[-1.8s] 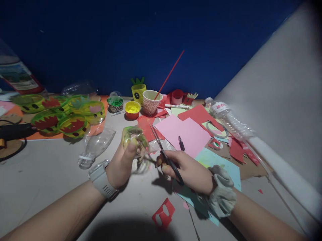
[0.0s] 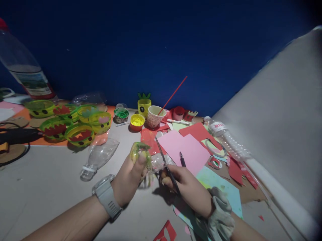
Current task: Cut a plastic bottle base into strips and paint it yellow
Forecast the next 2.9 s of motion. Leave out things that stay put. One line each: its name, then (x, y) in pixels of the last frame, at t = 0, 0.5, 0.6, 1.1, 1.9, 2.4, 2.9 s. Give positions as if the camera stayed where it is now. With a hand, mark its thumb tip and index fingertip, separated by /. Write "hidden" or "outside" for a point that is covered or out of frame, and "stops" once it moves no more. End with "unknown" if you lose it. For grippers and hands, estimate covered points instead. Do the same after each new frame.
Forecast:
clear plastic bottle top with neck: (100, 157) (100, 157) (100, 157) (100, 157) (113, 160) (117, 159) (117, 159)
left hand: (143, 150)/(147, 162) (146, 149)/(152, 159) (142, 148)/(150, 157) (143, 152)/(151, 150) (152, 155)/(154, 156) (137, 146)/(151, 158) (152, 154)/(151, 155)

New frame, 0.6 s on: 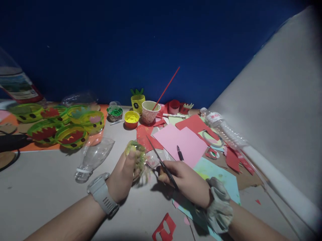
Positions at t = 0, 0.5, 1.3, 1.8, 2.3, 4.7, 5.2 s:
clear plastic bottle top with neck: (95, 158) (95, 158) (105, 160) (109, 158) stops
left hand: (134, 145)/(145, 153) (134, 149)/(145, 146) (144, 151)/(148, 152) (129, 143)/(145, 154) (144, 150)/(145, 152) unknown
right hand: (156, 176)/(168, 180) (157, 170)/(168, 178) (156, 177)/(166, 179) (157, 170)/(169, 176) (157, 172)/(168, 178) (162, 169)/(171, 175) (158, 174)/(163, 179)

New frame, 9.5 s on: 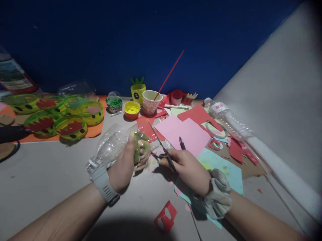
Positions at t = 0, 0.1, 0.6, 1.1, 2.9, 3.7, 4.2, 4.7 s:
right hand: (158, 160)/(170, 167) (158, 159)/(170, 167) (159, 165)/(166, 169) (158, 168)/(163, 168) (158, 163)/(170, 168) (158, 160)/(172, 168) (159, 165)/(169, 169) (159, 159)/(171, 167)

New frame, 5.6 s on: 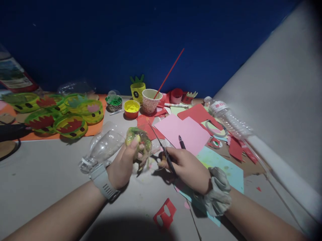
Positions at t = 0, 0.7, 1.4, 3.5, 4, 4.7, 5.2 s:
black-handled scissors: (164, 149) (164, 148) (164, 148) (167, 147) (165, 146) (169, 144) (177, 137)
clear plastic bottle base: hidden (136, 142) (142, 148) (144, 146) (144, 148) (139, 148) (144, 149)
right hand: (157, 160)/(168, 165) (159, 157)/(171, 165) (160, 158)/(170, 163) (162, 157)/(173, 161) (166, 157)/(173, 162) (166, 153)/(172, 159) (167, 148)/(163, 151)

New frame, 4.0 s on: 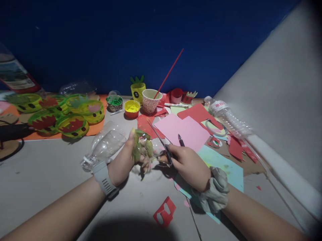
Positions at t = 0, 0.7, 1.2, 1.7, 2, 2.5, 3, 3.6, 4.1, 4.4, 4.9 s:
black-handled scissors: (165, 145) (168, 143) (176, 136) (189, 129) (167, 146) (165, 151) (164, 148) stops
clear plastic bottle base: (143, 147) (139, 146) (144, 147) (144, 145) (143, 148) (147, 152) (146, 151) (139, 143) (142, 146) (140, 146) (138, 140)
left hand: (137, 127)/(149, 146) (121, 120)/(148, 138) (138, 132)/(152, 138) (132, 137)/(154, 133) (142, 141)/(151, 141) (134, 141)/(154, 146) (139, 133)/(155, 152) (140, 136)/(150, 147) (143, 134)/(148, 147) (135, 123)/(146, 146) (144, 138)/(148, 150)
right hand: (166, 156)/(173, 161) (165, 152)/(171, 158) (166, 146)/(162, 150) (175, 135)/(165, 136) (165, 158)/(167, 166) (166, 167)/(166, 168) (157, 163)/(167, 166) (158, 157)/(170, 164) (157, 158)/(169, 164) (160, 154)/(174, 161) (159, 157)/(169, 164)

